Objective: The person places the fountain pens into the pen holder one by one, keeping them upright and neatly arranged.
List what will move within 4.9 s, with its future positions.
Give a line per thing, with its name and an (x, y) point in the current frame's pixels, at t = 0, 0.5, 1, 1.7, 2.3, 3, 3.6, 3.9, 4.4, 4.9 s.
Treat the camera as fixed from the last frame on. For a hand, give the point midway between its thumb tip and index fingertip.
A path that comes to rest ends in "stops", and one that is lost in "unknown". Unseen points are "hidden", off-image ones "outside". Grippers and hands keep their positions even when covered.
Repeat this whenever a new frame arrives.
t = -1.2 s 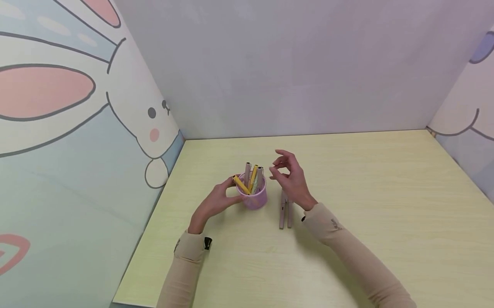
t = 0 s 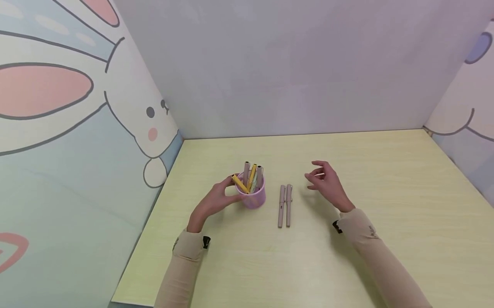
mauve fountain pen: (289, 205) (289, 205) (289, 205) (289, 205) (287, 205) (289, 205) (292, 206) (294, 206) (294, 202) (293, 193)
right hand: (311, 169) (309, 177) (303, 183) (293, 187) (289, 191) (289, 192) (291, 193) (293, 192) (294, 188) (294, 178)

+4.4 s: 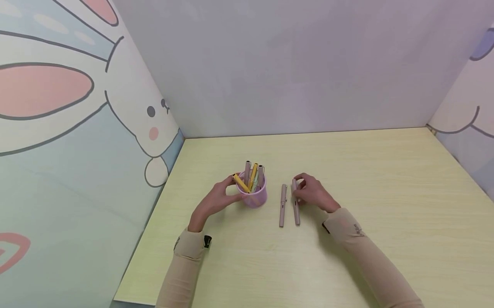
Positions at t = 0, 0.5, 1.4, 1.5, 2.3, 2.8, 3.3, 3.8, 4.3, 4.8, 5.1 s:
mauve fountain pen: (296, 202) (294, 192) (287, 181) (287, 181) (279, 176) (275, 175) (271, 172) (270, 168) (268, 168) (262, 177) (261, 180)
right hand: (296, 187) (295, 177) (292, 164) (291, 164) (284, 162) (281, 159) (277, 157) (278, 154) (277, 155) (271, 161) (276, 161)

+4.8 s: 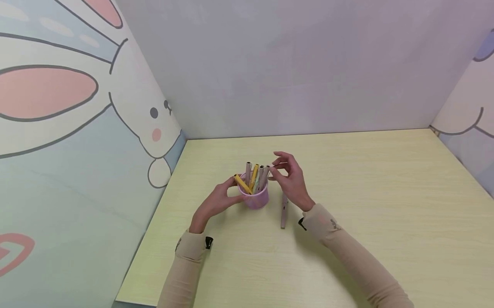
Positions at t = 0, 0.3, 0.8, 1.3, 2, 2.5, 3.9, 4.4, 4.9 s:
right hand: (274, 162) (278, 162) (289, 160) (295, 164) (298, 169) (300, 171) (297, 183) (293, 185) (291, 188)

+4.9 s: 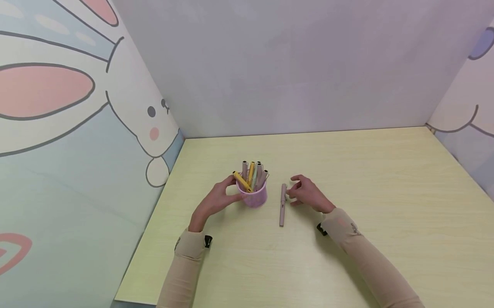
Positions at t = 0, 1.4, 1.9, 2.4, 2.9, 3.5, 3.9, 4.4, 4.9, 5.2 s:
right hand: (290, 186) (284, 192) (283, 193) (282, 194) (284, 194) (285, 193) (285, 193) (287, 191) (289, 187) (289, 183)

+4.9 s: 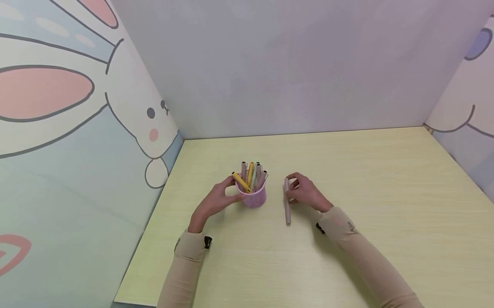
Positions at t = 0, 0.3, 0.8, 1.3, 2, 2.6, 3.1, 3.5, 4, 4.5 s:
mauve fountain pen: (287, 202) (288, 198) (287, 191) (286, 186) (283, 181) (278, 179) (274, 176) (271, 174) (269, 170) (267, 166)
right hand: (288, 187) (288, 183) (288, 177) (288, 172) (286, 168) (281, 165) (276, 164) (274, 161) (273, 157) (271, 154)

